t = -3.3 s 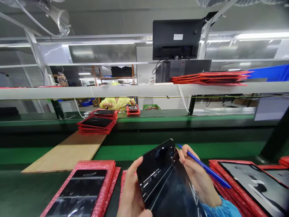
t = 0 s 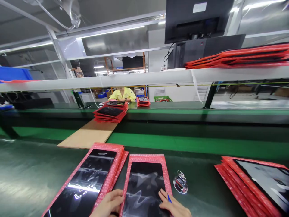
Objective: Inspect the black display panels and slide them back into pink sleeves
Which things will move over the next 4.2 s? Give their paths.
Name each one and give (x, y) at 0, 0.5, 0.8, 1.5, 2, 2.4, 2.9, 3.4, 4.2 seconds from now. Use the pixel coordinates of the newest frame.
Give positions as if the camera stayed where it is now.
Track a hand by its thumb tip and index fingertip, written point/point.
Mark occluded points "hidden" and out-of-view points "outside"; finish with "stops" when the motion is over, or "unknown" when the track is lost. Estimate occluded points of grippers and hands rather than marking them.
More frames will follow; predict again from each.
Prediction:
blue pen: hidden hidden hidden outside outside (185, 216) outside (215, 189) (201, 173)
black display panel: hidden hidden (91, 190) (81, 186) stops
black display panel: hidden hidden (146, 196) (146, 196) (146, 196) (147, 195) (146, 182) (150, 164) (144, 153)
pink bubble-wrap sleeve: (147, 184) (119, 187) (101, 188) (91, 186) stops

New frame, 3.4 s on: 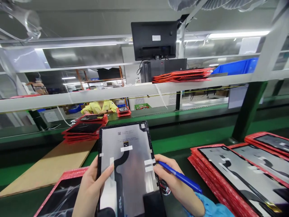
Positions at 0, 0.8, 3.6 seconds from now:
blue pen: (180, 177) (171, 167) (162, 185)
black display panel: (129, 174) (123, 165) (124, 159)
left hand: (115, 161)/(109, 149) (111, 156)/(107, 146) unknown
right hand: (153, 168)/(150, 168) (148, 157)/(145, 160) (145, 190)/(138, 154)

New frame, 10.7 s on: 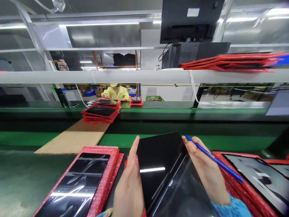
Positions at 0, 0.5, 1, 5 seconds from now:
black display panel: (168, 178) (166, 181) (164, 183) (72, 200)
pink bubble-wrap sleeve: (129, 179) (129, 179) (129, 179) (164, 180)
left hand: (132, 155)/(134, 140) (137, 152)/(136, 137) (144, 180)/(135, 137) (136, 196)/(136, 183)

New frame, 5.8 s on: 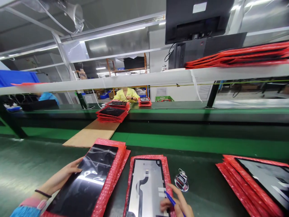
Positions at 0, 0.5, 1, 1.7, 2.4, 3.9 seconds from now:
blue pen: hidden outside outside outside (206, 183) (205, 170)
black display panel: (87, 180) (90, 175) (91, 171) stops
black display panel: (147, 188) (147, 188) (147, 188) (148, 189) (150, 168) (139, 147)
pink bubble-wrap sleeve: (98, 180) (102, 177) (102, 143) stops
left hand: (86, 167)/(90, 158) (113, 167)/(113, 158) (131, 188)/(132, 180) (142, 183)/(143, 167) (137, 145)/(135, 136) (132, 137)/(134, 131)

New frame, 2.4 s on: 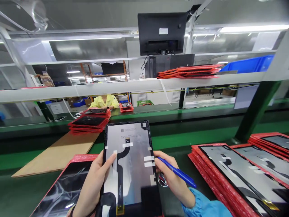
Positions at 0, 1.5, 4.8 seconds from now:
blue pen: (177, 171) (176, 160) (173, 181)
black display panel: (130, 171) (118, 153) (121, 159)
left hand: (117, 152)/(116, 143) (112, 145)/(114, 139) (94, 151)/(100, 161)
right hand: (153, 159)/(148, 158) (161, 137)/(155, 135) (143, 170)/(139, 165)

